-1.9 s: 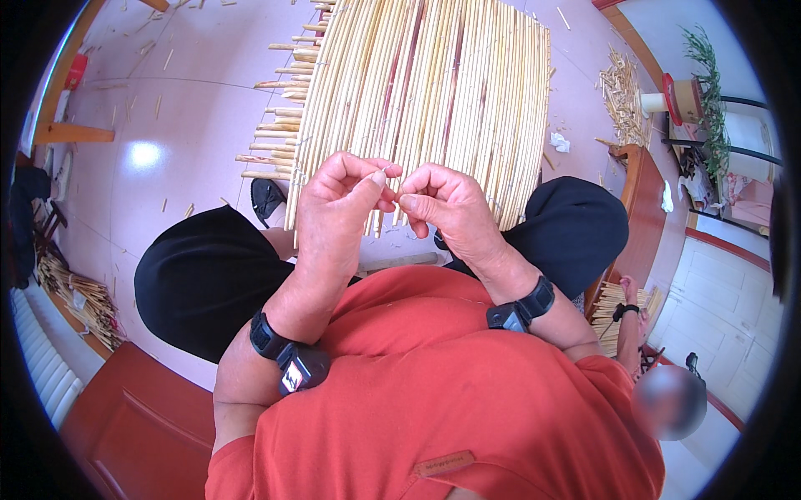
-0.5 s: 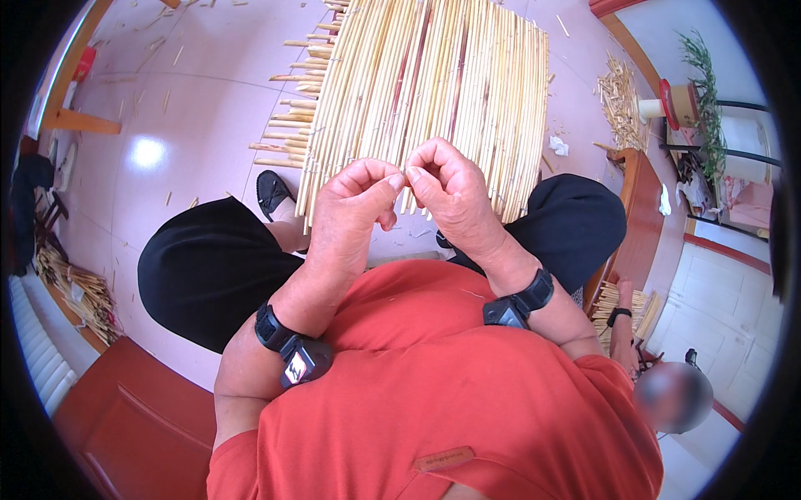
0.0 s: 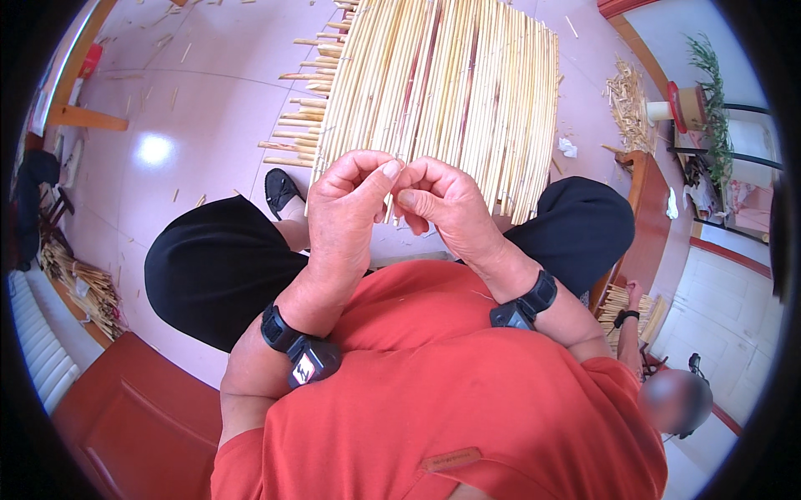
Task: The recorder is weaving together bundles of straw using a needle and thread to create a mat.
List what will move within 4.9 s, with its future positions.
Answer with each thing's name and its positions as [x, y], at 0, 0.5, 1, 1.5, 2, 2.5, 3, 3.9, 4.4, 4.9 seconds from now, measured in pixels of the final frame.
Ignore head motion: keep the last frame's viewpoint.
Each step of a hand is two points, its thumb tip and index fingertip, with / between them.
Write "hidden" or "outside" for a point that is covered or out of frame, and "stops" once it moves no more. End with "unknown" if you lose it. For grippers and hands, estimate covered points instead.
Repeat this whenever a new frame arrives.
metal sewing needle: [396, 185] [401, 176] [399, 170] [399, 171] [396, 172] [390, 171] stops

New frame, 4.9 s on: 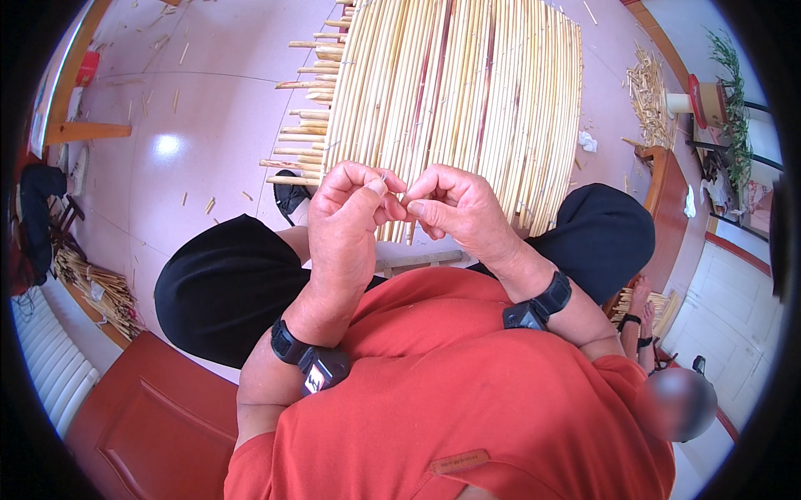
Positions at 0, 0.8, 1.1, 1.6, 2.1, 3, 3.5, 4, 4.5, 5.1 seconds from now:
metal sewing needle: [396, 191] [397, 192] [396, 191] [398, 191] [410, 197] [422, 199] [417, 201] [417, 204] [426, 198] [369, 214]
thin white thread: [384, 179] [384, 182] [384, 180] [388, 179] [404, 189] [423, 190] [429, 182] [413, 194] [412, 193] [389, 279]
left hand: [377, 185]/[378, 189] [373, 185]/[379, 189] [376, 183]/[377, 190] [377, 180]/[381, 185] [391, 181]/[397, 185] [421, 202]/[419, 206] [412, 205]/[412, 209] [408, 206]/[410, 195] [397, 205]/[396, 198] [448, 375]/[435, 370]

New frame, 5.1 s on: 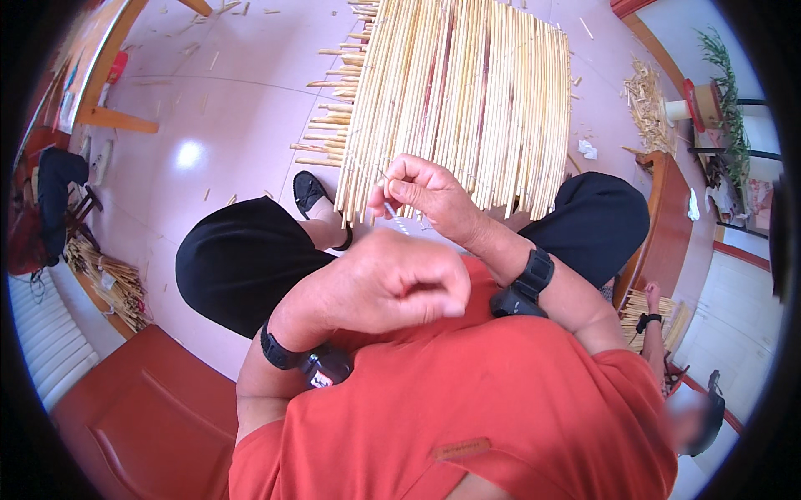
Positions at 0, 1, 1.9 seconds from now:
metal sewing needle: [383, 176] [459, 141] [526, 136]
thin white thread: [398, 221] [438, 168] [461, 172]
left hand: [451, 304]/[439, 300] [413, 177]/[416, 174] [425, 182]/[424, 183]
right hand: [395, 178]/[394, 190] [471, 148]/[464, 161] [529, 144]/[516, 152]

